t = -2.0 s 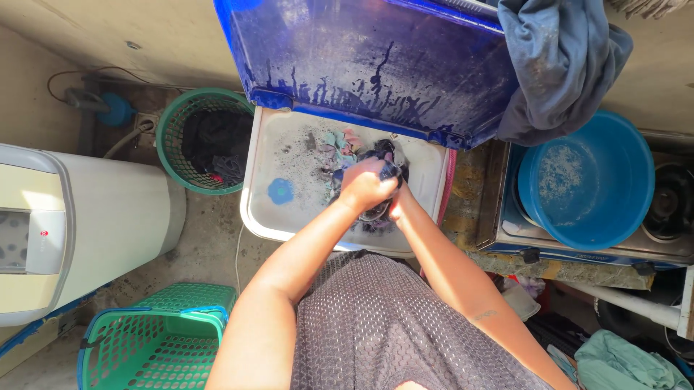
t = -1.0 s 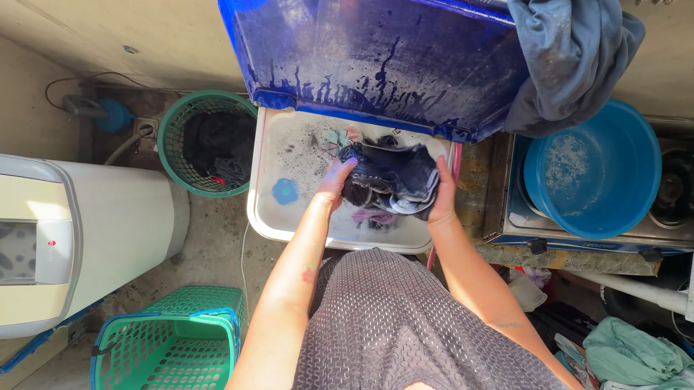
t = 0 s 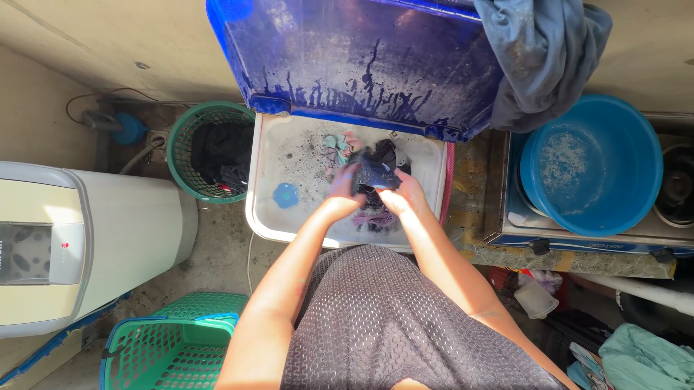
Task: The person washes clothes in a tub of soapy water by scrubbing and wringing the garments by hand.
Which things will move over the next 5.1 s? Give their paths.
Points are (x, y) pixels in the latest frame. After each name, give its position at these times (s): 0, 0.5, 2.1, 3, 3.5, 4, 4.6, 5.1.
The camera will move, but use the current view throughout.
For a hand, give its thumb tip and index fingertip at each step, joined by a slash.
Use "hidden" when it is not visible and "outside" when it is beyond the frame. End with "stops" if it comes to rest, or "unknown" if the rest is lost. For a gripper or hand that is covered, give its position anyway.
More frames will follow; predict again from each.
navy garment with white trim: (375, 181) (397, 165) (291, 186) (350, 178) (378, 170) (381, 163) (370, 170) (368, 192)
left hand: (359, 190)/(354, 162) (378, 179)/(375, 171) (276, 200)/(275, 198) (275, 147)/(275, 159) (370, 192)/(363, 160) (357, 161)/(345, 153) (353, 195)/(332, 160) (353, 164)/(368, 168)
right hand: (394, 169)/(384, 165) (415, 162)/(414, 146) (300, 186)/(302, 164) (414, 162)/(407, 145) (385, 160)/(386, 145) (425, 159)/(406, 151) (396, 148)/(383, 145) (369, 176)/(358, 175)

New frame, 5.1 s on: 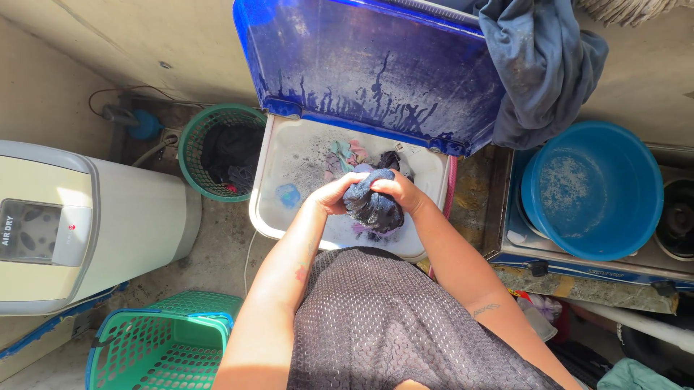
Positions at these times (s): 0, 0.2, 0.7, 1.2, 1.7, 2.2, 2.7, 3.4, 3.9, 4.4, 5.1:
navy garment with white trim: (373, 200) (379, 191) (383, 185) (380, 181) (363, 177) (366, 182) (369, 185) (375, 182) (377, 191) (364, 180) (335, 208)
left hand: (361, 172)/(375, 177) (368, 167)/(373, 167) (372, 171)/(366, 167) (367, 175)/(365, 151) (344, 157)/(364, 162) (346, 168)/(344, 162) (352, 174)/(362, 171) (367, 181)/(352, 171) (387, 205)/(381, 191) (386, 208)/(384, 194) (319, 202)/(311, 194)
right hand: (375, 184)/(364, 183) (393, 175)/(382, 172) (403, 178)/(375, 176) (391, 172)/(385, 167) (357, 196)/(368, 171) (369, 208)/(376, 157) (369, 220)/(370, 162) (381, 175)/(375, 165) (377, 176)/(365, 177) (360, 178)/(363, 178) (327, 193)/(320, 202)

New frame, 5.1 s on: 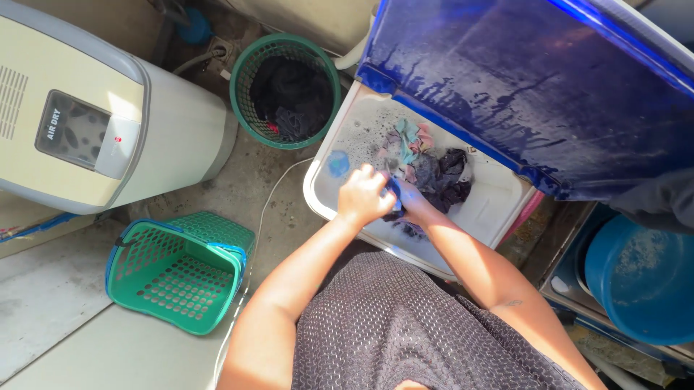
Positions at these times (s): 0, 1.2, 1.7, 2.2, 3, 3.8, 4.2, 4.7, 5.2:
navy garment with white trim: (391, 197) (263, 117) stops
black garment with yellow lettering: hidden hidden hidden (382, 191) (456, 219) (455, 199) (441, 192) (437, 196) (436, 187)
pastel blue and pink patterned cloth: (410, 144) (398, 168) (417, 150) stops
left hand: (393, 196)/(388, 185) (354, 187)/(357, 180) (338, 184)/(338, 184) (334, 180)/(335, 179) (401, 191)/(403, 170) (455, 168)/(456, 167) (412, 153)/(412, 152) (425, 214)/(417, 189) (423, 204)/(422, 197)
right hand: (387, 179)/(376, 184) (398, 203)/(396, 197) (336, 144)/(335, 133) (389, 189)/(386, 182) (515, 241)/(511, 236) (435, 220)/(441, 202) (479, 214)/(476, 204) (459, 194)/(450, 193) (437, 213)/(446, 196)

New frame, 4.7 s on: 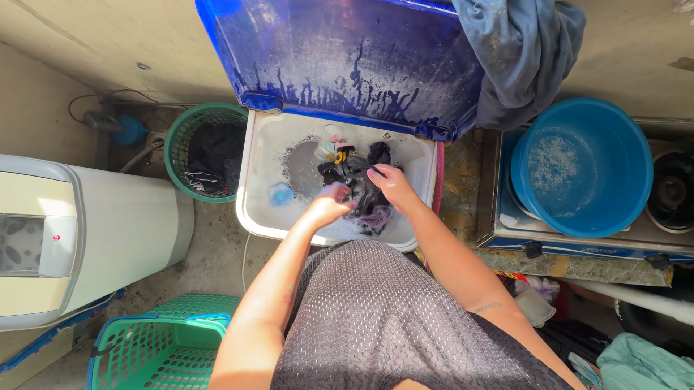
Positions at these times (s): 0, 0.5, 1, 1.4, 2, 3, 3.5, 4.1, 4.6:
black garment with yellow lettering: (356, 181) (351, 174) (361, 182) (340, 183) (347, 180) (349, 194) (384, 193) (367, 165) (351, 174)
left hand: (352, 201)/(340, 183) (347, 193)/(344, 187) (337, 174)/(335, 173) (291, 154)/(293, 155) (359, 174)/(359, 166) (378, 183)/(375, 174) (361, 212)/(360, 173) (398, 172)/(391, 165) (340, 145)/(324, 139)
right hand: (369, 171)/(364, 174) (361, 195)/(364, 178) (388, 189)/(398, 177) (390, 183)/(391, 180) (365, 198)/(367, 181) (378, 221)/(377, 199) (401, 195)/(394, 180) (389, 162)/(375, 162) (381, 154)/(365, 156)

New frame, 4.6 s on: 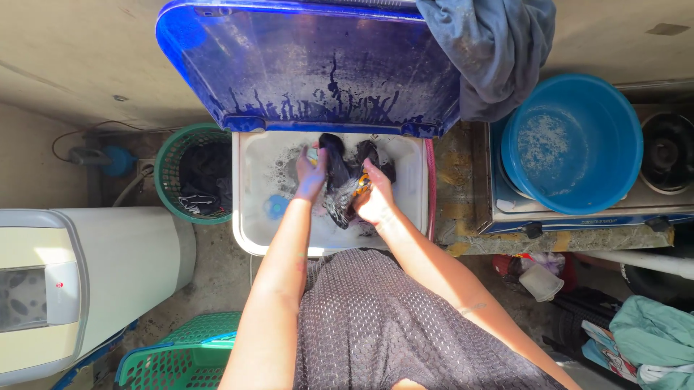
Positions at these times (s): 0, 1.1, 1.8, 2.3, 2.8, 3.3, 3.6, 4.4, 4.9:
black garment with yellow lettering: (342, 181) (335, 190) (336, 198) (346, 204) (326, 191) (348, 187) (353, 180) (327, 180) (324, 180)
left hand: (328, 153)/(310, 148) (372, 181)/(370, 175) (288, 189)/(312, 188) (318, 215)/(308, 206) (359, 178)/(352, 182) (317, 181)/(304, 174) (355, 200)/(336, 170) (269, 174)/(264, 168) (280, 162)/(285, 164)
right hand: (369, 159)/(353, 163) (364, 165)/(344, 178) (364, 147)/(337, 172) (376, 177)/(364, 172) (356, 168)/(344, 177) (374, 160)/(355, 167) (370, 161)/(356, 164) (379, 184)/(383, 174) (360, 196)/(364, 162)

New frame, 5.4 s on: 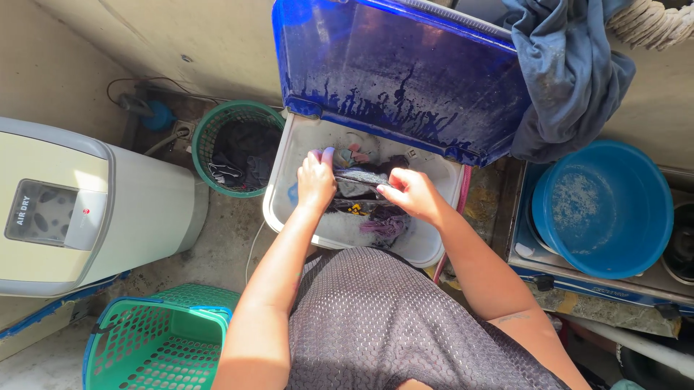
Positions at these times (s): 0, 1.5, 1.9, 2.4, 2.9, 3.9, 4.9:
black garment with yellow lettering: (357, 190) (324, 187) (324, 209) (349, 166) (396, 170) (387, 174) (375, 179)
left hand: (330, 176)/(333, 153) (322, 198)/(318, 182) (322, 207)/(319, 206) (361, 178)/(349, 161) (405, 173)/(404, 163) (390, 183)/(377, 161) (334, 166)/(362, 167)
right hand: (381, 192)/(399, 193) (340, 211)/(337, 201) (339, 213)/(342, 207) (379, 178)/(384, 172) (367, 193)/(373, 165) (388, 193)/(391, 166) (388, 169)/(392, 151)

